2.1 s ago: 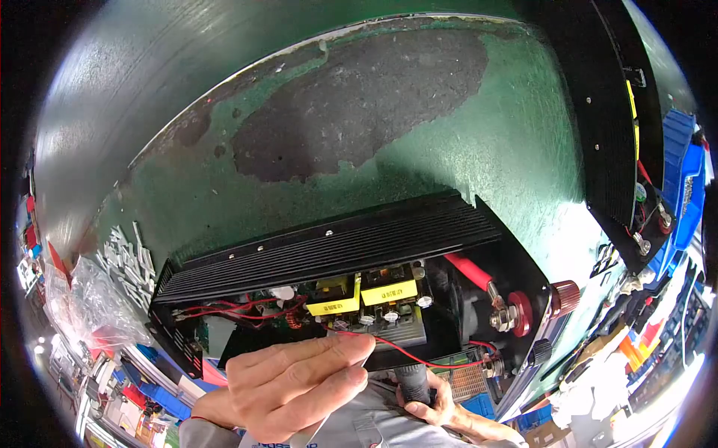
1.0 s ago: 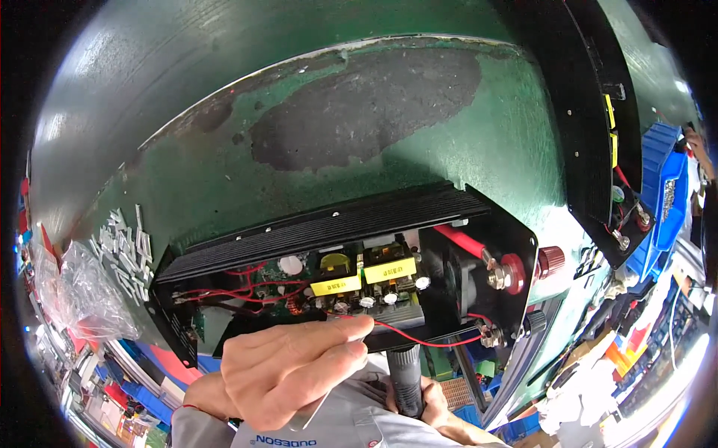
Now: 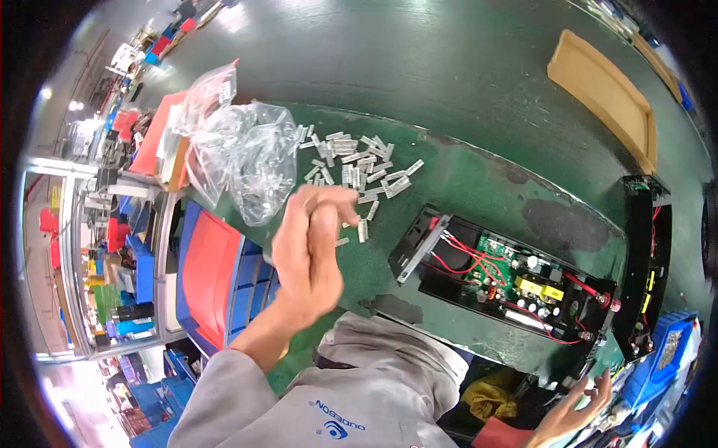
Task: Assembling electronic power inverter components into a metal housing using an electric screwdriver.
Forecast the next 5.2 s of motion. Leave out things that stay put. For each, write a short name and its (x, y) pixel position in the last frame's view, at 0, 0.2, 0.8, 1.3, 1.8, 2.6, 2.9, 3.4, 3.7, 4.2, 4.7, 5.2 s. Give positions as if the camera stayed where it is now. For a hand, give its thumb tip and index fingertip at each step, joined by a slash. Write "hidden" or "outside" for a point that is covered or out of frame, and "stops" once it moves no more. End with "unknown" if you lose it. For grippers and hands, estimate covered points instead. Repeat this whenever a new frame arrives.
black electric screwdriver: (595, 349) (595, 349) (595, 349) (595, 349) (595, 349) (595, 349) (595, 349) (511, 400) (451, 374) (464, 373) (457, 391) (458, 395)
metal tweezers: (455, 339) (441, 336) (402, 328) (409, 330) (468, 293) (473, 294) (458, 327) (464, 314) (480, 294) (481, 294) (463, 316) (461, 324)
left hand: (324, 208)/(339, 200) (325, 235)/(326, 232) (400, 323)/(399, 322) (442, 327)/(447, 333) (470, 307)/(476, 286) (485, 302)/(490, 288) (476, 317)/(495, 310) (481, 306)/(498, 303) (488, 299)/(500, 295) (490, 297)/(501, 291) (478, 310)/(493, 304) (474, 320)/(495, 306)
right hand: (585, 375)/(610, 373) (577, 367)/(590, 357) (431, 354)/(443, 334) (470, 353)/(480, 345) (501, 344)/(503, 330) (542, 363)/(555, 353) (572, 365)/(602, 356) (453, 415)/(477, 403) (420, 400)/(445, 385) (463, 408)/(449, 382) (470, 408)/(420, 391) (463, 422)/(419, 399)

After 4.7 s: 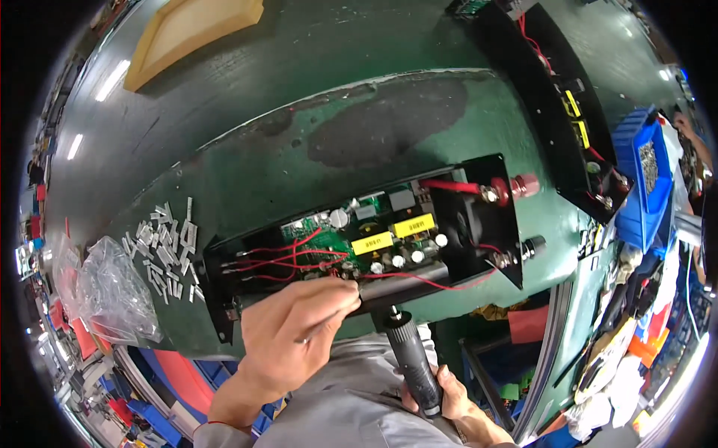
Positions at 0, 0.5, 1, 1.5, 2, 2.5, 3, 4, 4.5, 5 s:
open black inverter housing: (365, 241) (365, 241) (365, 241) (365, 241) (365, 241) (365, 241) (365, 241) (359, 211) (342, 239) (322, 235)
black electric screwdriver: (414, 364) (417, 371) (416, 373) (416, 373) (412, 377) (413, 376) (477, 344) (520, 178) stops
metal tweezers: (320, 327) (318, 341) (305, 348) (308, 351) (312, 355) (306, 350) hidden hidden hidden hidden
left hand: (342, 300)/(343, 294) (347, 313)/(345, 296) (340, 324)/(337, 299) (338, 320)/(339, 296) (341, 323)/(343, 301) (337, 323)/(342, 294) (252, 201)/(261, 190) (300, 260)/(274, 234) (320, 289)/(282, 280) (227, 333)/(223, 342)
right hand: (445, 368)/(391, 372) (445, 387)/(394, 382) (429, 394)/(395, 381) (444, 382)/(392, 380) (436, 380)/(388, 377) (439, 372)/(378, 390) (497, 368)/(450, 346) (503, 286)/(529, 258) (488, 292)/(505, 263) (525, 166)/(529, 127)

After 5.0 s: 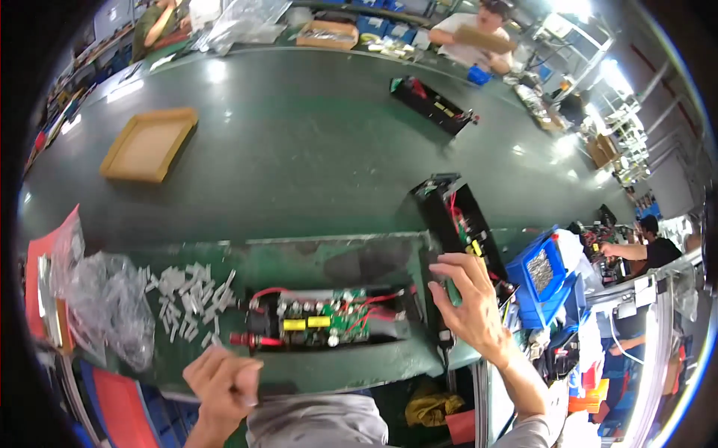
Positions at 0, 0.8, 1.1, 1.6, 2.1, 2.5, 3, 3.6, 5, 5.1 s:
open black inverter housing: (432, 106) (416, 97) (408, 101) (486, 154) (485, 221) stops
small flat yellowish packet: hidden hidden hidden hidden hidden hidden (545, 304) (527, 312) hidden hidden
left hand: (259, 362)/(250, 370) (243, 393)/(233, 394) (244, 384)/(233, 390) (243, 361)/(228, 375) (244, 356)/(229, 369) (238, 356)/(224, 369) (225, 352)/(215, 365) (233, 360)/(224, 373) (237, 364)/(228, 379) (241, 362)/(231, 376)
right hand: (437, 286)/(438, 268) (425, 107)/(427, 97) (420, 116)/(427, 106) (506, 188)/(513, 174) (494, 246)/(498, 233) (497, 251)/(500, 238) (527, 314)/(530, 311) (525, 328)/(527, 329) (463, 27)/(470, 28) (455, 41)/(463, 38)

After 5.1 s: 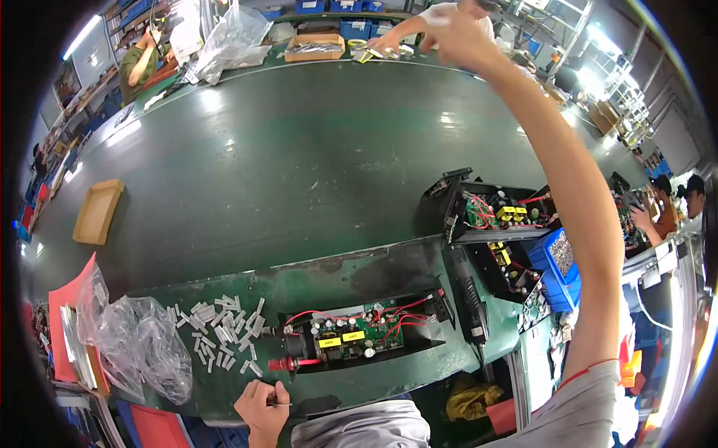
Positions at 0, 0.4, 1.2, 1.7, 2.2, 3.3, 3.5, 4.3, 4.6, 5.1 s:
metal tweezers: (278, 404) hidden hidden hidden hidden (413, 343) (405, 327) (372, 321) stops
left hand: (274, 386)/(266, 401) (248, 398)/(253, 413) outside/(358, 404) (224, 355)/(243, 351) (387, 398)/(384, 339) (332, 335)/(322, 334) (331, 326)/(327, 324) (335, 327)/(335, 305) stops
right hand: (421, 39)/(429, 33) (437, 337)/(426, 316) (366, 432)/(352, 422) (384, 386)/(377, 379) (367, 395)/(367, 377) (424, 349)/(420, 337) (415, 338)/(411, 325) (382, 329)/(378, 319) stops

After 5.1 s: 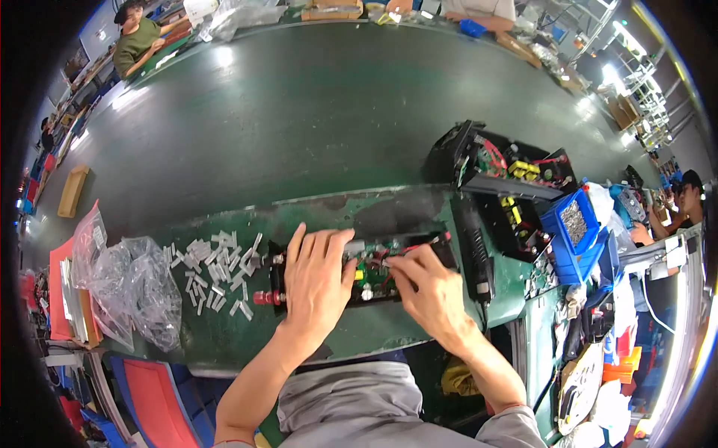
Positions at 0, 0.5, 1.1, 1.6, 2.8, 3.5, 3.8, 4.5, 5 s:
metal tweezers: (384, 261) (381, 258) (388, 259) (394, 260) hidden (492, 92) (490, 90) (485, 85) (481, 82)
small blue bin of screws: (574, 222) (574, 222) (574, 222) (574, 222) (611, 194) (466, 65) (440, 42) stops
left hand: (346, 262)/(346, 233) (347, 261)/(347, 232) (345, 259)/(346, 230) (331, 263)/(334, 233) (352, 262)/(350, 236) (356, 269)/(352, 243) stops
right hand: (394, 273)/(391, 262) (395, 270)/(392, 259) (395, 270)/(389, 257) (404, 280)/(409, 264) (612, 222)/(609, 235) (485, 100)/(487, 112) (477, 96)/(487, 106) (462, 41)/(466, 47) (472, 89)/(480, 102)

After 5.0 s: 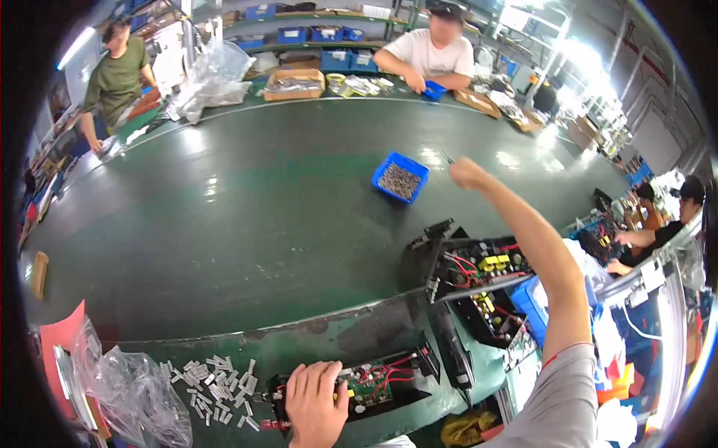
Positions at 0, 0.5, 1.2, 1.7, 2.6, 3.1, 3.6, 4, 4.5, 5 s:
metal tweezers: (449, 160) (426, 171) (451, 155) (453, 162) (411, 365) (375, 373) (368, 373) (373, 374) (379, 376) (384, 378)
small blue bin of screws: (401, 178) (406, 172) (460, 152) (471, 159) (437, 194) hidden hidden hidden hidden hidden
left hand: (342, 387)/(337, 368) (345, 389)/(339, 369) (344, 388)/(338, 369) (342, 381)/(337, 364) (338, 381)/(334, 360) (334, 382)/(333, 362) (333, 377)/(331, 358) (332, 375)/(333, 356) (334, 374)/(335, 356) (339, 374)/(335, 358)
right hand: (441, 170)/(449, 181) (419, 185)/(426, 191) (451, 167)/(453, 175) (451, 176)/(459, 183) (427, 378)/(420, 362) (394, 381)/(387, 369) (383, 381)/(376, 370) stops

